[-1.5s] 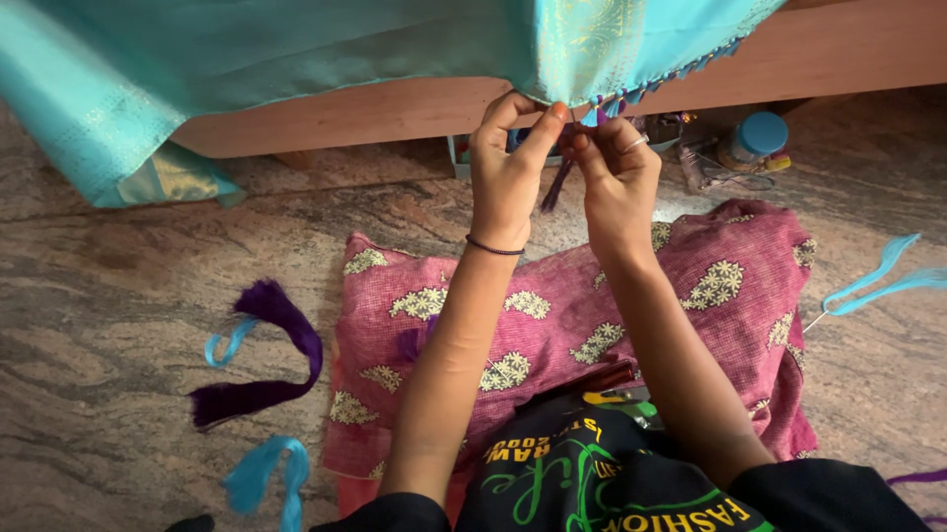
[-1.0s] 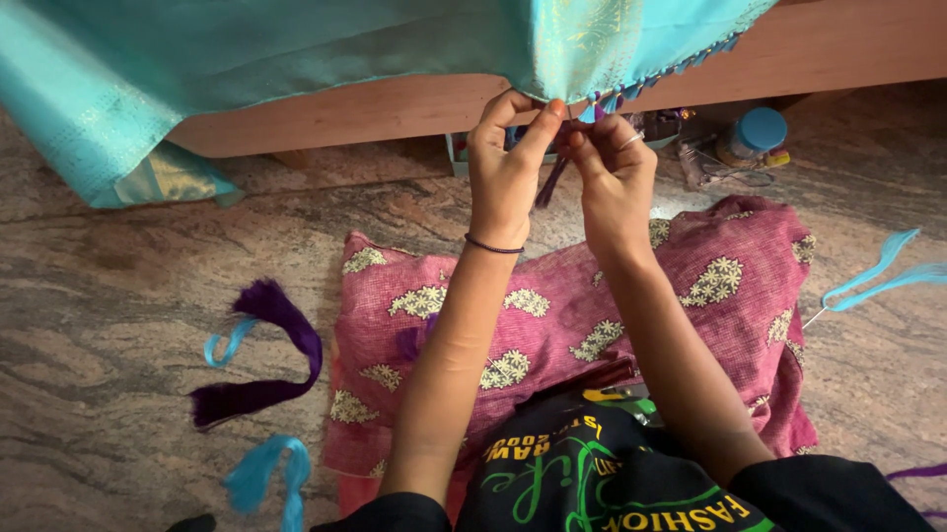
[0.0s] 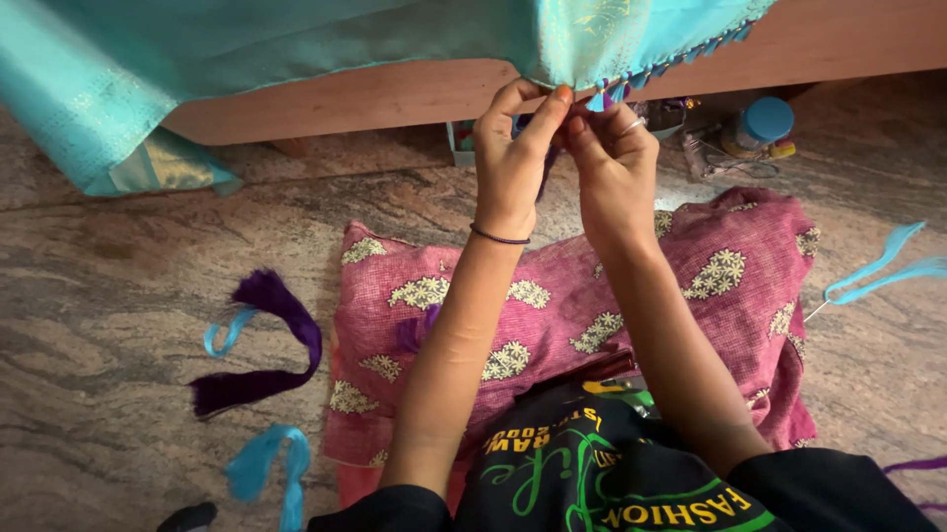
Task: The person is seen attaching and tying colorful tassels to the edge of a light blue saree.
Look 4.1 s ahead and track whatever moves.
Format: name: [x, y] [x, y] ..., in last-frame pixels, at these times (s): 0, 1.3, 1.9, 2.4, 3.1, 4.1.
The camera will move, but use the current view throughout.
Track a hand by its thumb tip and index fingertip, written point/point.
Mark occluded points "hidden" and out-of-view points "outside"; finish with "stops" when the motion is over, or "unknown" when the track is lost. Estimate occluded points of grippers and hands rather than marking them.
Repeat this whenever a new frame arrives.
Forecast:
light blue saree: [402, 33] [399, 10] [396, 19] stops
purple thread bundle with needle: [550, 163] [563, 127] [568, 124] [547, 200] [514, 232] [515, 230]
left hand: [562, 93]/[564, 99] [555, 82]/[558, 92] [550, 114]/[519, 113] [551, 143]/[533, 116] [466, 183]/[463, 176] [458, 176]/[458, 171]
right hand: [574, 120]/[570, 106] [613, 94]/[631, 80] [603, 102]/[627, 79] [575, 115]/[571, 99] [568, 229]/[559, 222] [567, 250]/[566, 246]

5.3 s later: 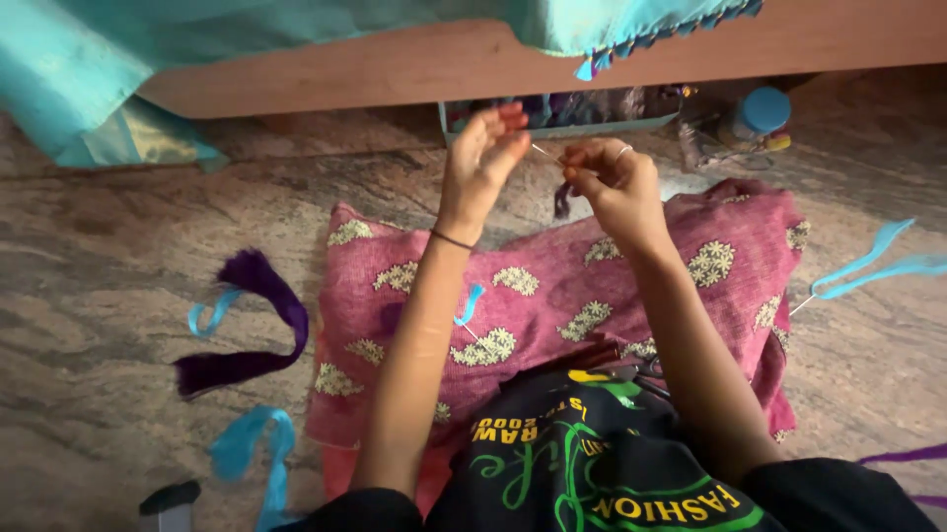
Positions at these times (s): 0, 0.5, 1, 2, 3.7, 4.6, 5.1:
light blue saree: [370, 18] [392, 16] [387, 17] [392, 14] outside [392, 7] [362, 73]
purple thread bundle with needle: [565, 192] [540, 161] [531, 153] [557, 98] [591, 66] [554, 103] [541, 144]
left hand: [530, 143]/[523, 112] [553, 74]/[557, 84] [553, 70]/[562, 80] [598, 93]/[583, 54] [578, 85]/[551, 26] [551, 107]/[532, 116] [564, 104]/[574, 111]
right hand: [572, 173]/[571, 169] [568, 128]/[570, 116] [565, 114]/[565, 103] [627, 73]/[629, 73] [900, 101]/[904, 92] [567, 77]/[560, 71] [562, 135]/[549, 128]

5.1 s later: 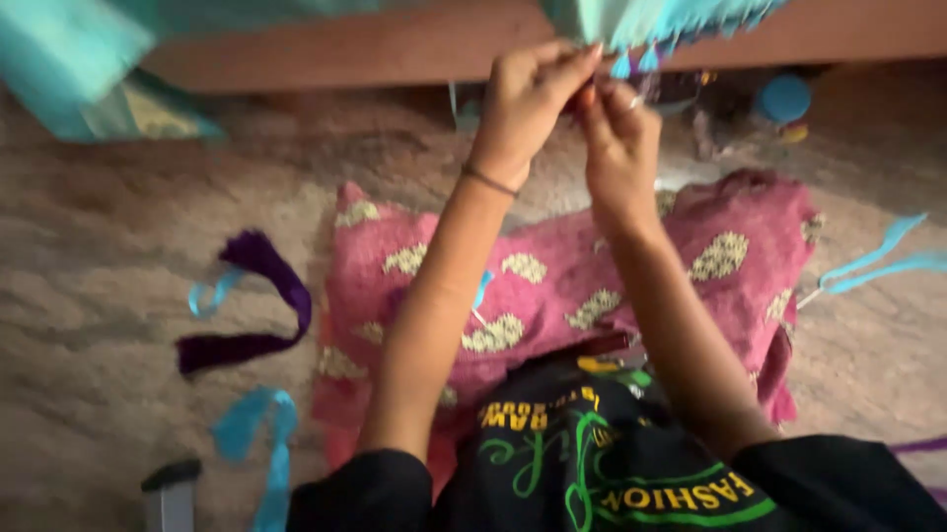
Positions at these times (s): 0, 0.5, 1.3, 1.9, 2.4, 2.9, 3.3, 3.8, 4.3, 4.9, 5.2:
light blue saree: [363, 9] outside outside outside outside outside outside outside outside outside outside
purple thread bundle with needle: [580, 100] [577, 90] [571, 69] [613, 55] [606, 98] [618, 50] [617, 41] [630, 39] [637, 48] hidden hidden
light blue thread bundle with needle: [482, 291] [482, 291] [527, 243] [614, 84] [576, 72] [577, 73] [577, 64] [645, 28] [675, 35] [690, 63] [698, 77]
right hand: [586, 92]/[572, 83] [521, 323]/[497, 315] [532, 288]/[524, 278] [603, 56]/[606, 42] [607, 54]/[605, 43] [607, 58]/[607, 45] [606, 44]/[600, 45] [643, 79]/[708, 31] [672, 22]/[684, 27] outside outside

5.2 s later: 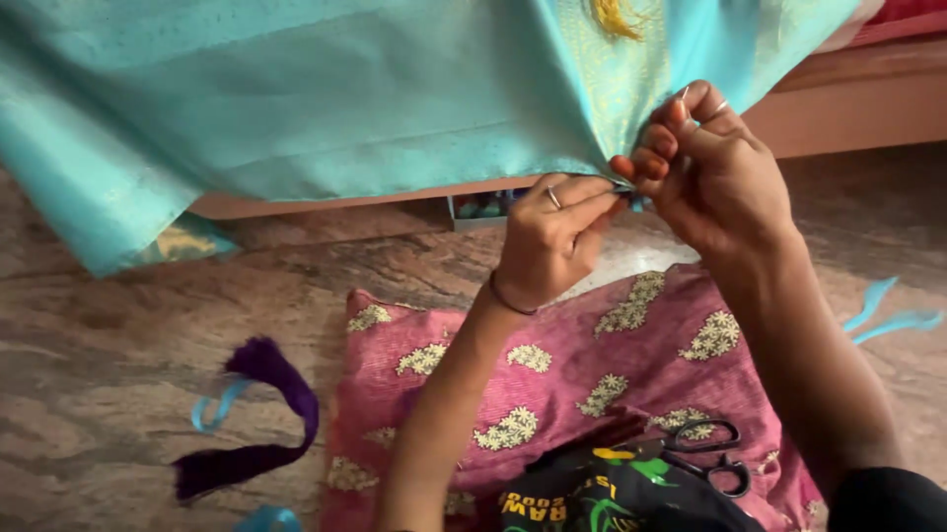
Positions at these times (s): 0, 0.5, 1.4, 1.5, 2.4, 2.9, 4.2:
light blue saree: [436, 98] [412, 80] [421, 79] [417, 82] [411, 91] [410, 101] [416, 113]
purple thread bundle with needle: hidden hidden [626, 214] hidden hidden hidden [582, 171]
light blue thread bundle with needle: [633, 195] hidden hidden hidden [627, 190] [618, 190] [583, 152]
left hand: [605, 205]/[617, 194] [623, 186]/[636, 174] [627, 180]/[634, 170] [623, 175]/[630, 166] [613, 173]/[620, 157] [608, 202]/[620, 193] [589, 179]/[584, 174]
right hand: [681, 103]/[690, 111] [714, 166]/[717, 156] [697, 102]/[701, 110] [738, 109]/[725, 128] [669, 143]/[637, 145] [666, 110]/[641, 113] [607, 55]/[597, 71]

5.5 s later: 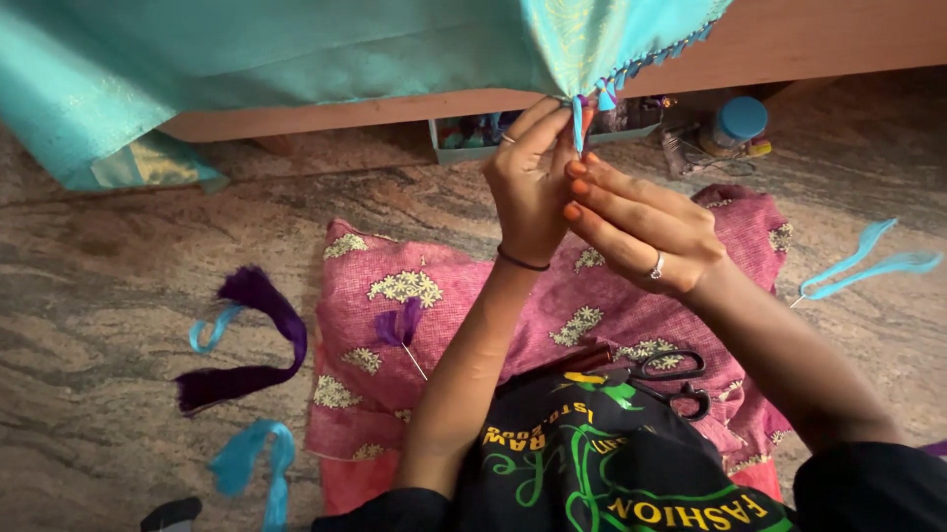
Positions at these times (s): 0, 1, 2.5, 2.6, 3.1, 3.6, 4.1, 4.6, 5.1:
light blue saree: [385, 50] [383, 47] [377, 62] [377, 61] [370, 51] [371, 43] [371, 36] stops
purple thread bundle with needle: [587, 106] [567, 123] [588, 150] [585, 150] [547, 143] [540, 167] [527, 129] [550, 143] [534, 149]
light blue thread bundle with needle: [577, 124] [559, 123] [562, 121] [560, 122] [542, 120] [530, 115] [532, 129] stops
dark brown comb: [562, 365] [562, 365] [562, 365] [562, 365] [562, 365] [562, 365] [562, 365] [562, 365] [546, 308]
left hand: [577, 122]/[576, 103] [557, 125]/[576, 116] [554, 122]/[564, 111] [554, 121]/[561, 112] [542, 120]/[556, 114] [524, 119]/[513, 96] [549, 145]/[537, 141] [538, 115]/[550, 122] [524, 100]/[540, 95]
right hand: [581, 205]/[575, 202] [611, 101]/[585, 111] [609, 174]/[592, 189] [604, 180]/[585, 196] [552, 188]/[539, 192] [541, 112]/[531, 114] [550, 109]/[540, 110] [540, 196]/[543, 176] [547, 331]/[525, 313]

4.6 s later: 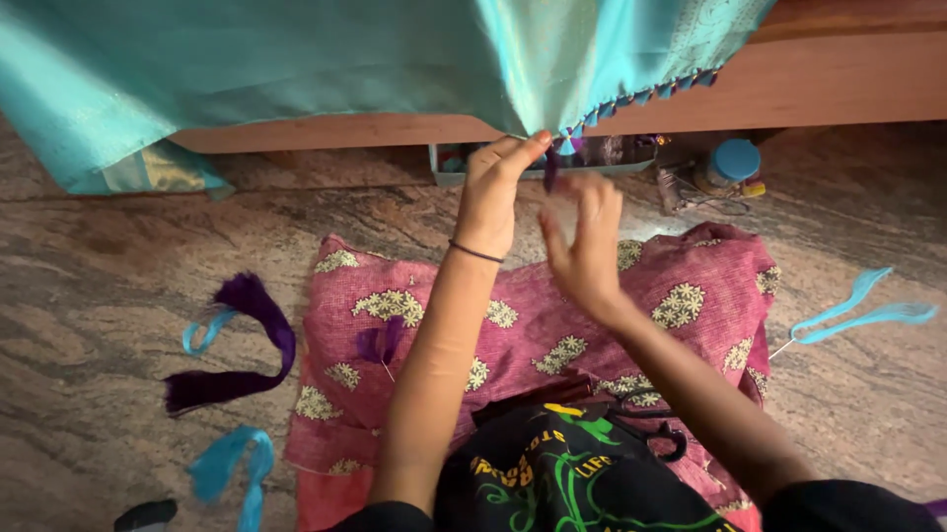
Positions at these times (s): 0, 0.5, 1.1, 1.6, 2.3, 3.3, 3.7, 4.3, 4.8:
light blue saree: [385, 59] [385, 57] [376, 57] [379, 53] [374, 40] [378, 53] [380, 60] [366, 57] [375, 48]
purple thread bundle with needle: [550, 168] [536, 173] [533, 174] [545, 176] [542, 174] [536, 170] [537, 210] [528, 168] [532, 171]
dark brown comb: [536, 398] [539, 328] [627, 165] [622, 135] [592, 146] [594, 264] [520, 295] stops
left hand: [541, 142]/[551, 149] [528, 127]/[544, 123] [525, 126]/[538, 125] [529, 130]/[544, 128] [532, 133]/[544, 132] [541, 145]/[548, 148] [541, 169]/[550, 164] [530, 154]/[540, 164] [521, 178]/[510, 150]
right hand: [539, 219]/[543, 200] [540, 351]/[520, 331] [607, 159]/[568, 155] [599, 157]/[564, 146] [606, 171]/[599, 145] [585, 255]/[571, 254] [569, 181]/[552, 167] [529, 171]/[517, 166] [532, 147]/[523, 148]

